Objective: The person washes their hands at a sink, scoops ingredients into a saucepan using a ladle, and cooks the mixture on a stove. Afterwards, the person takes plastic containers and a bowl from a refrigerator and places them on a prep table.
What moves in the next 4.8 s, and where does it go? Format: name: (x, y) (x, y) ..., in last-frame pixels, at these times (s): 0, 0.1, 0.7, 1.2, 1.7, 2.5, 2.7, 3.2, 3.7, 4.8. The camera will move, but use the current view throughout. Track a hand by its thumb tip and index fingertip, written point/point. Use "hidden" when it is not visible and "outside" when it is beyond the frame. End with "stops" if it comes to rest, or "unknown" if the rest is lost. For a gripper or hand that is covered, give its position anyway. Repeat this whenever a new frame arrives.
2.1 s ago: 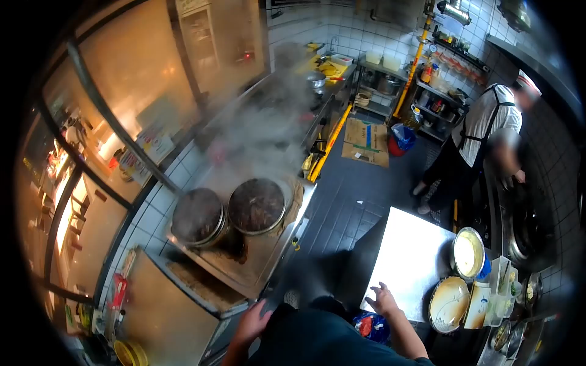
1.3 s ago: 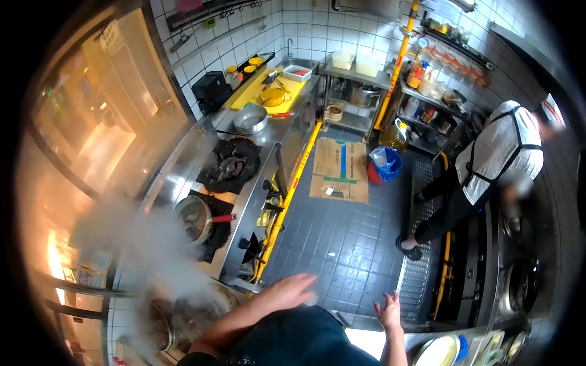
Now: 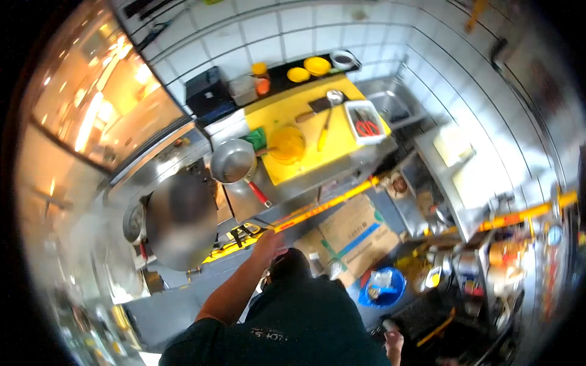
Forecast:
white tray with food and red scissors: (364, 122) (364, 122) (364, 122) (364, 122) (362, 123) (365, 121) (365, 121) (365, 121) (365, 119) (443, 140)
white plastic tub of pale yellow food: (453, 145) (453, 145) (453, 145) (453, 145) (453, 145) (456, 138) (456, 133) stops
left hand: (281, 234)/(281, 230) (273, 230)/(273, 227) (261, 197)/(262, 195) (262, 220)/(265, 219) (322, 176)/(321, 177) (372, 149)/(370, 151) (366, 143)/(363, 143) (345, 156)/(341, 159) (353, 117)/(349, 120) (443, 148)/(437, 151)
right hand: (384, 333)/(386, 334) (407, 315)/(406, 317) (314, 206)/(315, 207) (362, 160)/(358, 162) (374, 136)/(368, 137) (450, 155)/(446, 160) (445, 139)/(442, 141) (448, 130)/(442, 132) (380, 133)/(378, 137) (448, 175)/(449, 177)

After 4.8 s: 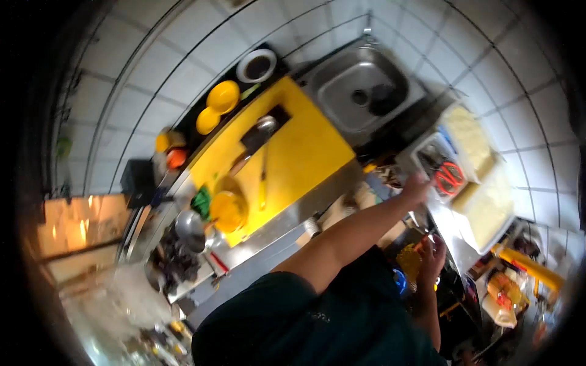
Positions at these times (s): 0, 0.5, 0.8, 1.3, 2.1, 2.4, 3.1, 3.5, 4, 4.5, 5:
steel saucepan with red handle: (191, 231) (191, 231) (191, 231) (191, 231) (191, 231) (191, 231) (191, 231) (191, 231) (193, 232) (179, 259) (170, 262)
glass jug of yellow puree with wooden spoon: (228, 210) (228, 210) (228, 210) (228, 210) (228, 210) (228, 210) (228, 210) (228, 210) (227, 211) (223, 219) (211, 240)
left hand: (434, 183)/(427, 180) (235, 259)/(233, 255) (234, 283)/(233, 281) (239, 295)/(239, 292) (338, 311)/(344, 310) (342, 314)/(348, 313) (321, 317)/(321, 317) (279, 317)/(280, 315) (219, 264)/(223, 262) (206, 286)/(208, 288) (184, 281)/(190, 281)
right hand: (429, 240)/(433, 237) (312, 211)/(318, 207) (256, 242)/(256, 234) (238, 252)/(224, 236) (245, 245)/(226, 230) (248, 250)/(229, 238) (249, 240)/(253, 238) (240, 233)/(242, 233) (236, 231)/(241, 232) (235, 238)/(241, 240) (225, 255)/(230, 254)

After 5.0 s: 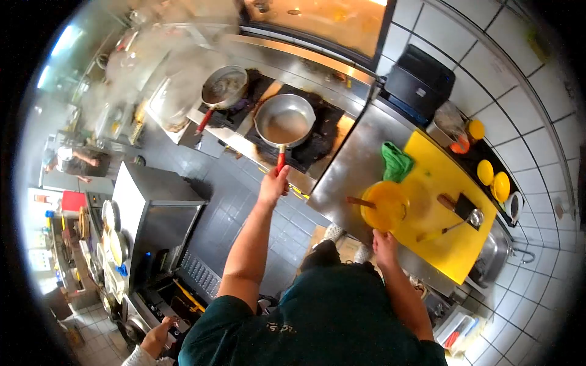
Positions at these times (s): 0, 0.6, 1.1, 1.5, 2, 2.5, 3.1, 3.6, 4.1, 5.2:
glass jug of yellow puree with wooden spoon: (385, 206) (409, 228) (406, 206) (381, 151) (384, 137) stops
green cloth: (396, 162) (396, 166) (354, 177) (306, 239) (335, 208) (351, 185) stops
pair of black chopsticks: hidden hidden hidden hidden hidden hidden (489, 217) (266, 86) (215, 75) (242, 73)
left hand: (287, 167)/(287, 173) (382, 174)/(392, 151) (349, 185)/(346, 174) (298, 248)/(295, 238) (335, 215)/(331, 205) (326, 256)/(321, 245) (287, 294)/(280, 292) (251, 262)/(248, 260) (229, 265)/(230, 267) (229, 259)/(228, 259)
right hand: (374, 230)/(377, 234) (397, 252)/(398, 258) (397, 231)/(398, 238) (375, 174)/(379, 181) (372, 156)/(372, 159) (463, 164)/(471, 154) (481, 205)/(484, 201) (271, 85)/(271, 82) (219, 73)/(221, 70) (246, 65)/(248, 66)

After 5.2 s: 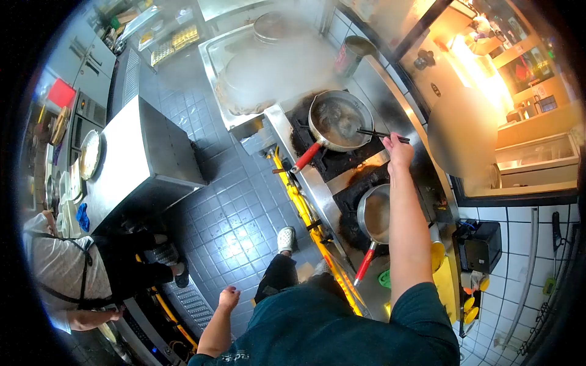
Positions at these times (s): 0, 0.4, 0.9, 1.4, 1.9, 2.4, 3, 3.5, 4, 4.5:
pair of black chopsticks: (381, 135) (355, 117) (367, 116) (352, 121) (373, 118) (352, 121) (367, 116) (425, 261) (469, 308) (462, 294)
left hand: (238, 291)/(234, 288) (239, 287)/(235, 283) (237, 287)/(237, 288) (236, 282)/(237, 282) (238, 283)/(235, 279) (237, 284)/(232, 281) (234, 279)/(231, 274) (242, 275)/(242, 272) (285, 273)/(284, 267) (279, 295)/(274, 289)
right hand: (393, 133)/(391, 134) (366, 121)/(364, 117) (372, 114)/(374, 110) (358, 127)/(358, 122) (383, 118)/(382, 117) (365, 118)/(361, 118) (374, 123)/(375, 119) (421, 272)/(432, 269) (456, 313)/(466, 309) (441, 324)/(444, 325)

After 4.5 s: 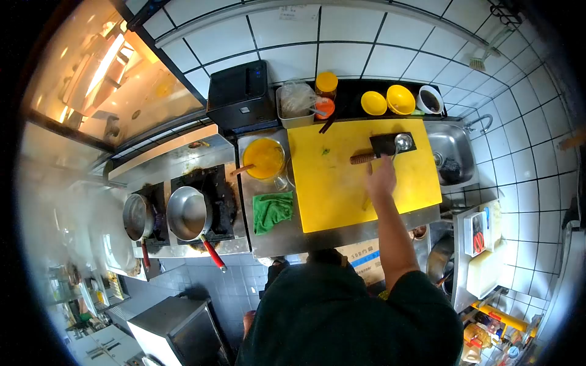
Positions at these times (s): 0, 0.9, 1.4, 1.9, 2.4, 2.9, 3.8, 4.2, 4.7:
steel ladle with yellow handle: (390, 164) (387, 214) (434, 227) (466, 205) (454, 192) (471, 210) (432, 174) (392, 155) (392, 155)
cleaver with wooden handle: (384, 146) (384, 146) (384, 146) (395, 152) (316, 189) (385, 151) (346, 208) (370, 185) (378, 270)
left hand: (259, 311)/(256, 310) (298, 247)/(299, 236) (363, 206)/(369, 188) (391, 174)/(393, 164) (330, 203)/(324, 197) (394, 165)/(388, 158) (347, 242)/(347, 228) (375, 220)/(375, 207) (384, 277)/(383, 270)
right hand: (371, 164)/(381, 157) (374, 241)/(373, 246) (424, 251)/(422, 254) (467, 225)/(466, 229) (461, 214)/(460, 216) (471, 229)/(470, 233) (442, 193)/(439, 198) (425, 215)/(435, 205) (370, 316)/(372, 317)

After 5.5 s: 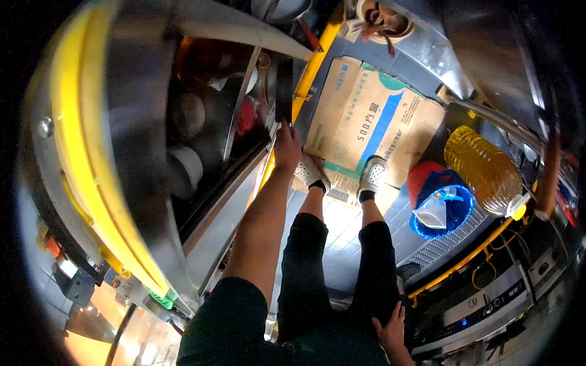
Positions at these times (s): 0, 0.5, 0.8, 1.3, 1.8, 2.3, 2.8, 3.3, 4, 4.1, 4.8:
steel saucepan with red handle: (161, 312) (161, 312) (161, 312) (161, 312) (161, 312) (157, 316) (117, 319) (94, 304) (104, 275) (103, 278) hidden
steel ladle with yellow handle: (57, 159) (57, 159) (57, 159) (57, 159) (57, 159) (57, 159) (57, 159) (51, 263) (114, 317) (114, 323) hidden
left hand: (296, 132)/(282, 119) (267, 112)/(258, 103) (300, 148)/(285, 136) (261, 339)/(259, 321) (172, 353)/(163, 347) (173, 331)/(177, 330) (170, 362)/(176, 362) (151, 350)/(140, 337) (129, 345)/(127, 333) (123, 349)/(122, 336) unknown
right hand: (374, 320)/(403, 302) (375, 316)/(401, 298) (373, 316)/(400, 298) (298, 357)/(292, 341) (173, 353)/(149, 332) (129, 347)/(112, 328) (68, 236)/(52, 212) (85, 320)/(88, 308) (141, 323)/(148, 325) (141, 326)/(151, 331) outside

